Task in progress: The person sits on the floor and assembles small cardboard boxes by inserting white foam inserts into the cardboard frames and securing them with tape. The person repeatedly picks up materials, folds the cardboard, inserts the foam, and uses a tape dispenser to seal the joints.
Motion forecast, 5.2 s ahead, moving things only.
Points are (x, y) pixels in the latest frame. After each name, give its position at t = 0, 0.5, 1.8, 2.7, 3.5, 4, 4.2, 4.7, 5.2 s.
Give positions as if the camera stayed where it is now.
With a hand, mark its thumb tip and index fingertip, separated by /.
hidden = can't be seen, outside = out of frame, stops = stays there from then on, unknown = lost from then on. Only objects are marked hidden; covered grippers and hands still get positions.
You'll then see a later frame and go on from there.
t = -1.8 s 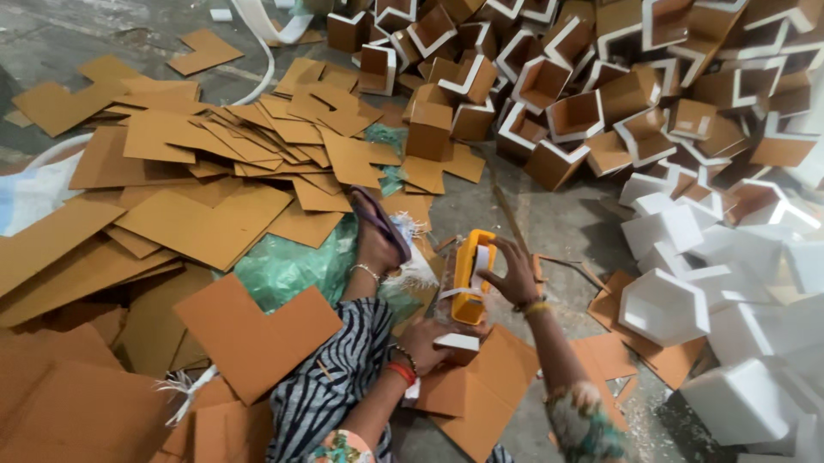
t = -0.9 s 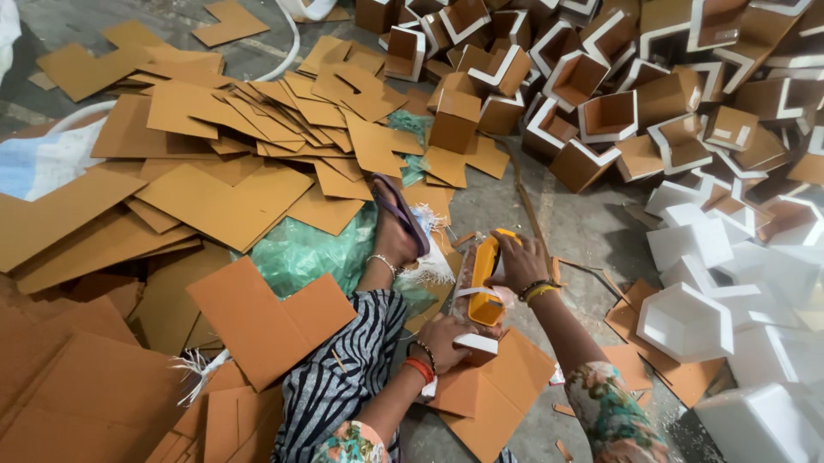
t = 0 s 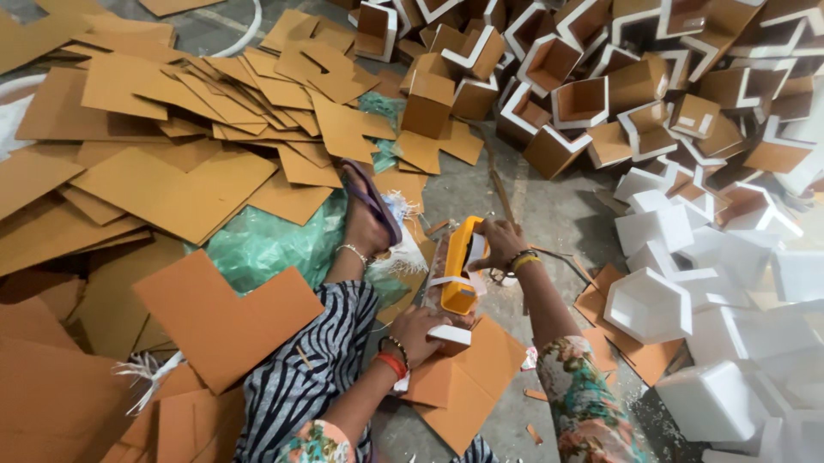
tape roll with black hub: (475, 250) (486, 241) (478, 246) (478, 246) (480, 247) (479, 248) (475, 246) (491, 295) (488, 413)
cardboard corner box with white foam insert: (438, 358) (438, 349) (442, 352) (441, 346) (443, 352) (441, 349) (439, 347) (441, 351) (415, 357)
left hand: (441, 344)/(447, 324) (440, 340)/(448, 325) (458, 326)/(455, 312) (448, 332)/(453, 312) (450, 338)/(454, 318) (448, 333)/(452, 317) (447, 332)/(452, 315) (449, 334)/(454, 317) (486, 373)/(481, 337)
right hand: (470, 272)/(477, 232) (484, 264)/(484, 228) (494, 297)/(493, 299) (528, 219)/(525, 218) (472, 265)/(483, 227) (474, 269)/(479, 226) (469, 267)/(481, 219) (487, 320)/(506, 271) (471, 447)/(502, 382)

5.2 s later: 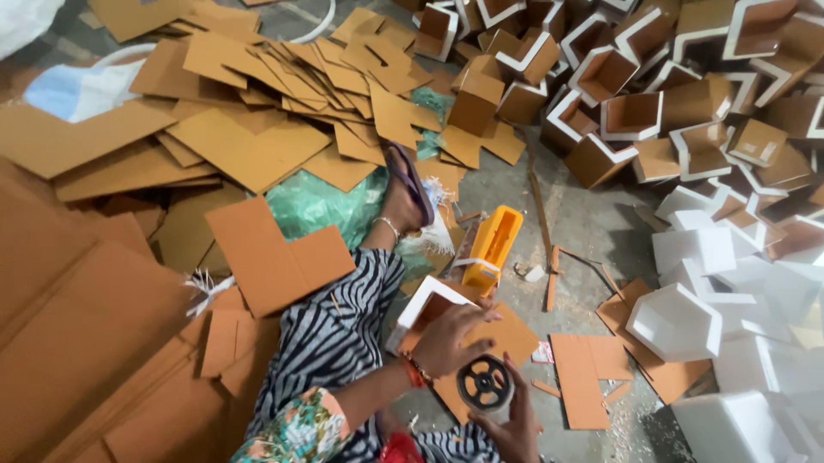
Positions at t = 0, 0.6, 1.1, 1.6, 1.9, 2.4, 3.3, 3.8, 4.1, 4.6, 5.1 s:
tape roll with black hub: (485, 385) (461, 395) (457, 397) (453, 396) (456, 396) (456, 399) (455, 404) (454, 410) (452, 408) (461, 416) (474, 416)
left hand: (488, 348)/(488, 314) (455, 394)/(451, 366) (452, 408)/(445, 383) (450, 404)/(443, 381) (453, 401)/(445, 379) (452, 397)/(445, 382) (450, 401)/(445, 383) (451, 396)/(449, 384) (456, 393)/(462, 376) (465, 412)/(466, 388) (473, 406)/(477, 381)
right hand: (466, 416)/(503, 364) (468, 422)/(478, 374) (458, 410)/(471, 400) (456, 410)/(470, 401) (460, 406)/(473, 396) (459, 405)/(472, 400) (458, 407)/(469, 402) (457, 403)/(467, 393) (469, 394)/(468, 379) (529, 385)/(521, 377) (510, 407)/(529, 382)

